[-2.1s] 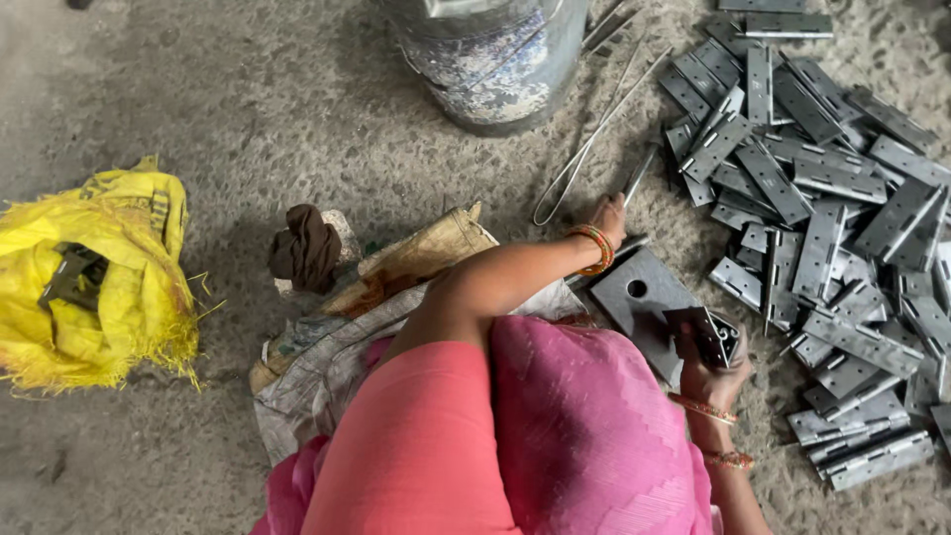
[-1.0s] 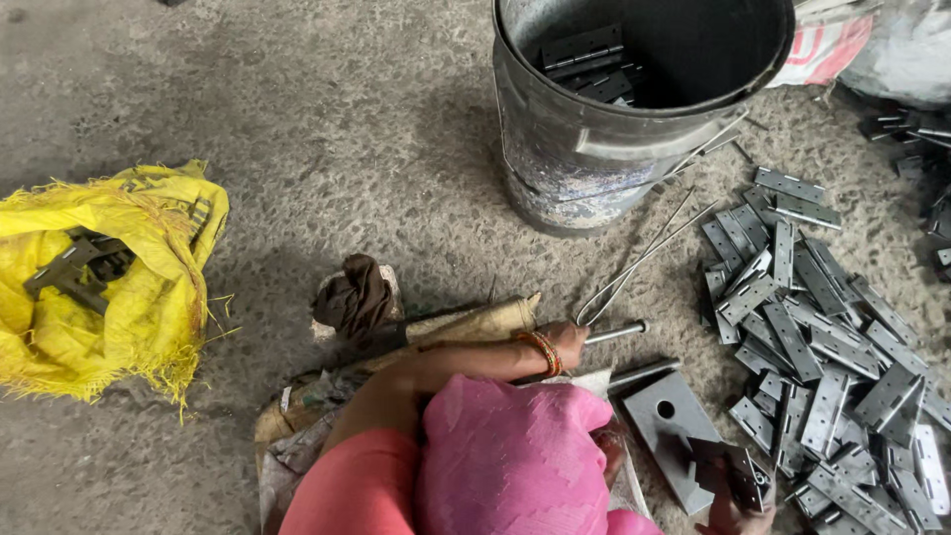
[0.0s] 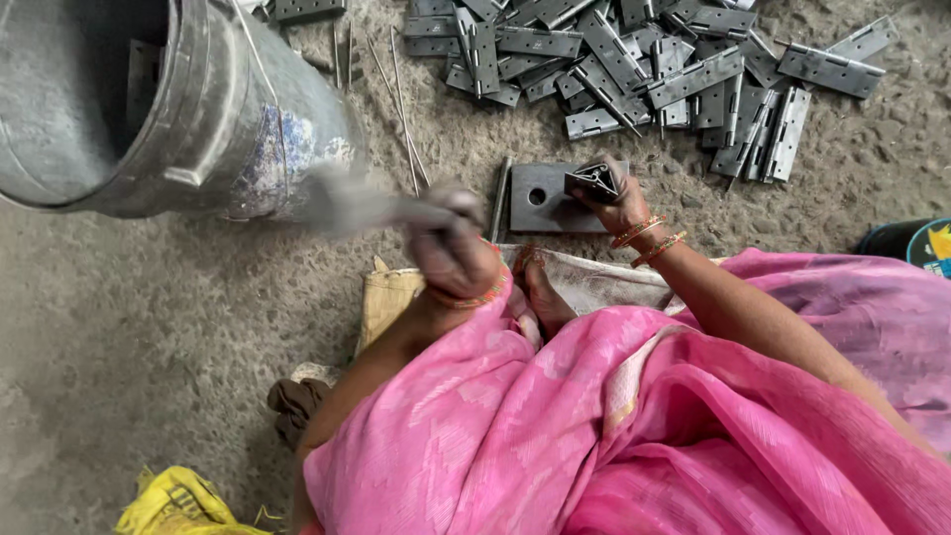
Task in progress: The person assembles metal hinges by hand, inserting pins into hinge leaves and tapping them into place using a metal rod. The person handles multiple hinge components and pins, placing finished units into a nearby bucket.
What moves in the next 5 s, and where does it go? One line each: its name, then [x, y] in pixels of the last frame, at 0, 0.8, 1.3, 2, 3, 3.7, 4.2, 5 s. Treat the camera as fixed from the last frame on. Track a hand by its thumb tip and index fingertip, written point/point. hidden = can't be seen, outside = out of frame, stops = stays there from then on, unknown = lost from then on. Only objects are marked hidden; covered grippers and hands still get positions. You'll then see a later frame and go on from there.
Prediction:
metal rod hammer: [394, 211] [574, 162] [463, 98] [507, 101] [573, 186] [591, 189] [579, 182] [563, 170]
left hand: [454, 224]/[469, 208] [551, 207]/[549, 186] [485, 193]/[486, 169] [510, 173]/[503, 146] [553, 228]/[543, 210] [564, 226]/[555, 215] [555, 220]/[548, 205] [529, 213]/[526, 207]
right hand: [576, 194]/[584, 177] [579, 198]/[582, 179] [579, 198]/[581, 177] [580, 180]/[584, 155] [578, 194]/[581, 167] [593, 163]/[593, 151] [580, 188]/[584, 158] [580, 194]/[582, 170]

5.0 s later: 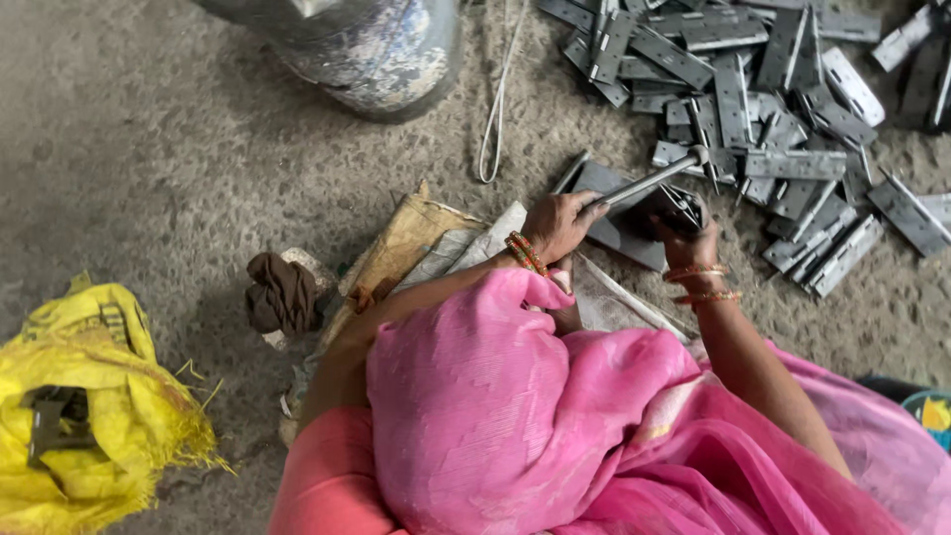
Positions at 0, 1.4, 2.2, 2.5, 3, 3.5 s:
metal rod hammer: [632, 189] [524, 173] [533, 164] stops
bunch of steel hinges: [673, 211] [687, 263] [599, 259] [596, 257] outside hidden
left hand: [606, 207]/[602, 200] [552, 221]/[549, 206] [590, 295]/[593, 270] [583, 280]/[589, 258] outside [580, 72]/[586, 77]
right hand: [651, 215]/[665, 193] [707, 236]/[687, 233] [594, 273]/[593, 270] [587, 279]/[586, 275] [695, 294]/[700, 246] [740, 275]/[745, 247]

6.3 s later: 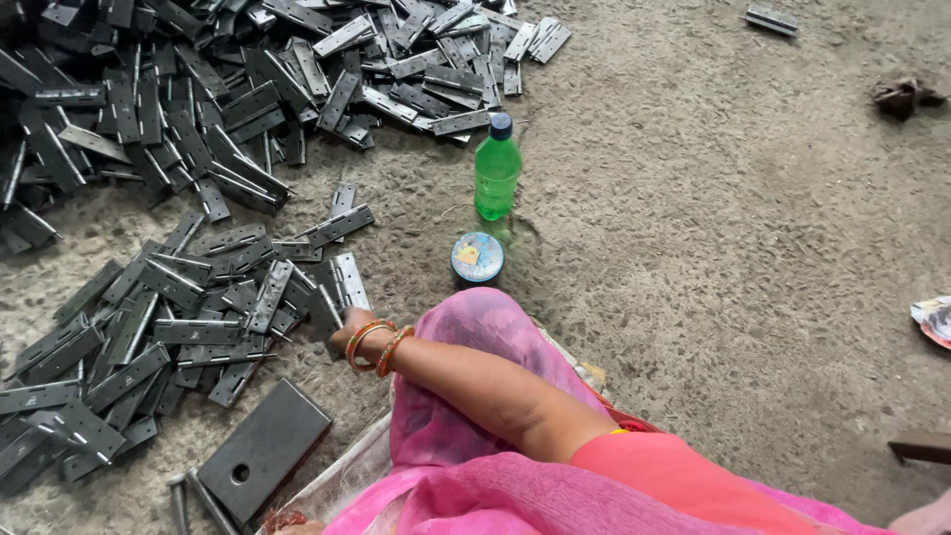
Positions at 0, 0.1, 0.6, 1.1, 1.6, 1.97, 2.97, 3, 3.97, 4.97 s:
steel butt hinge: [327, 315] [315, 342] [235, 414] [229, 441] [103, 463] [227, 437] [253, 434] [249, 435] [231, 431] [231, 431]
left hand: [208, 495]/[193, 499] [204, 493]/[189, 497] [230, 444]/[254, 441] [246, 437]/[246, 433] [169, 471]/[132, 473] [264, 461]/[247, 461] [269, 449]/[262, 451] [263, 452]/[254, 452] unknown
right hand: [337, 343]/[342, 327] [320, 366]/[321, 341] [266, 449]/[248, 413] [283, 402]/[274, 400] [269, 395]/[263, 391] [262, 420]/[268, 415] [270, 414]/[263, 398] [274, 416]/[266, 401] [260, 395]/[252, 391] [273, 403]/[267, 405]

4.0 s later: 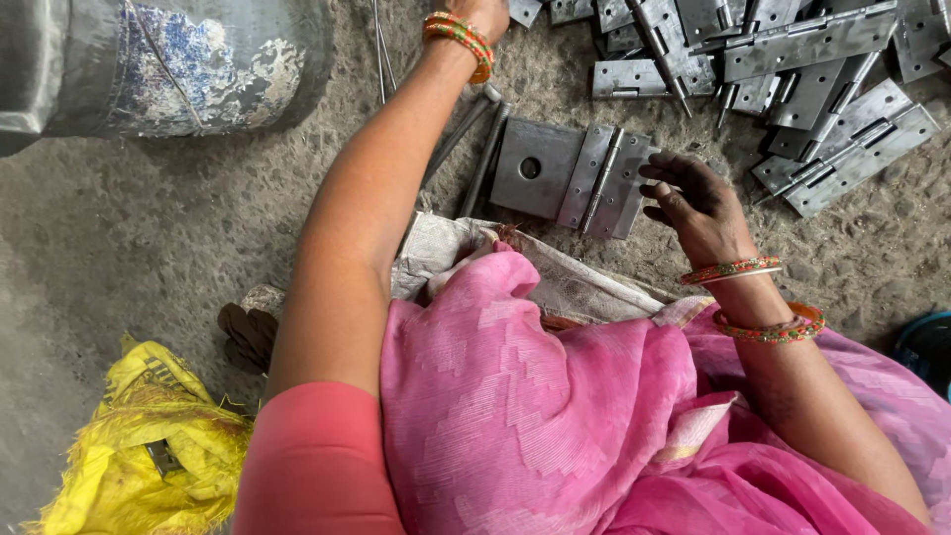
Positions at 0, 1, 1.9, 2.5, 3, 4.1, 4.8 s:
steel butt hinge: hidden [514, 108] [638, 181] [636, 203] [615, 196] [523, 143] [598, 176]
right hand: [658, 188]/[654, 162] [651, 209]/[640, 191] [656, 205]/[661, 186] [646, 219]/[645, 196] [642, 234]/[637, 217] [634, 221]/[639, 183] [673, 201]/[687, 166]

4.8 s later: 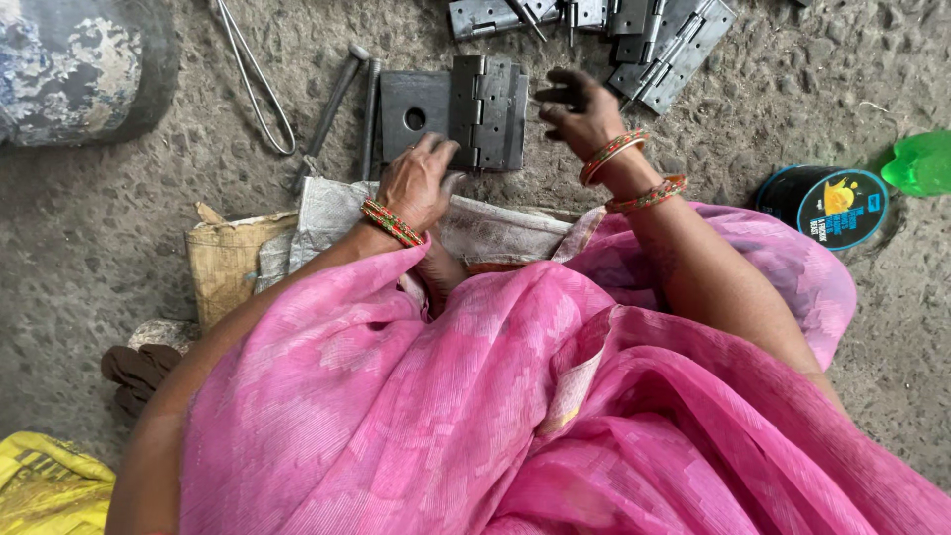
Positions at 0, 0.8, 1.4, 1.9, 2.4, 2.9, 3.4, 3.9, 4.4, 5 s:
steel butt hinge: [688, 56] [660, 69] [650, 125] [614, 139] [484, 156] [373, 31] [406, 85] [384, 65] [492, 115] [495, 121]
left hand: [458, 177]/[453, 146] [373, 203]/[362, 179] [409, 190]/[397, 170] [458, 200]/[450, 169] [458, 197]/[456, 145] [381, 60]/[389, 56] [396, 131]/[383, 115] [387, 95]/[357, 64] [481, 151]/[471, 120] [444, 155]/[451, 127]
right hand: [547, 109]/[550, 75] [638, 57]/[691, 1] [679, 68]/[696, 61] [645, 98]/[662, 80] [509, 125]/[507, 111] [553, 43]/[540, 38] [523, 76]/[517, 58] [491, 117]/[486, 98] [498, 101]/[505, 91] [499, 121]/[493, 96]

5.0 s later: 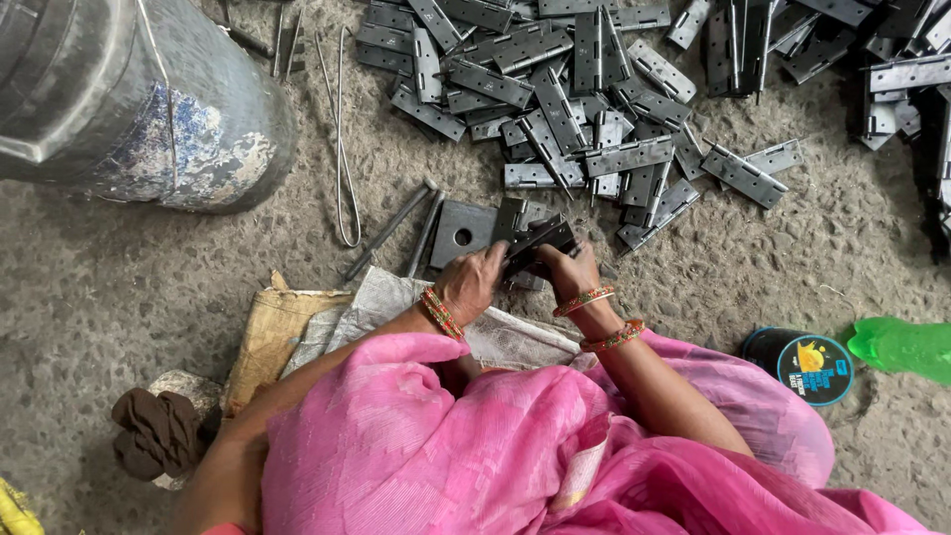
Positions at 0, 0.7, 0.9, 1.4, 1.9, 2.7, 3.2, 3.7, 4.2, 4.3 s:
metal rod hammer: [389, 230] [389, 230] [389, 230] [389, 230] [389, 230] [389, 230] [389, 230] [389, 223] [382, 211] [387, 206]
steel butt hinge: [526, 217] [526, 217] [526, 217] [533, 248] [551, 250] [532, 241] [518, 250] [520, 241] stops
steel butt hinge: [516, 217] [516, 217] [516, 217] [532, 249] [551, 250] [532, 241] [518, 251] [519, 242] stops
steel butt hinge: [536, 245] [517, 254] [468, 235] [536, 252] [550, 250] [532, 241] [517, 251] [517, 242] stops
left hand: [492, 263]/[502, 244] [500, 274]/[500, 273] [463, 251]/[457, 244] [499, 264]/[495, 264] [527, 283]/[527, 260] [510, 262]/[504, 237] [467, 259]/[480, 226] [360, 235]/[363, 235] [372, 227]/[367, 212] [380, 221]/[374, 212]
right hand: [538, 246]/[535, 229] [543, 235]/[535, 234] [564, 222]/[561, 219] [570, 221]/[549, 238] [534, 246]/[559, 240] [523, 248]/[546, 220] [496, 266]/[497, 235] [497, 254]/[503, 234] stops

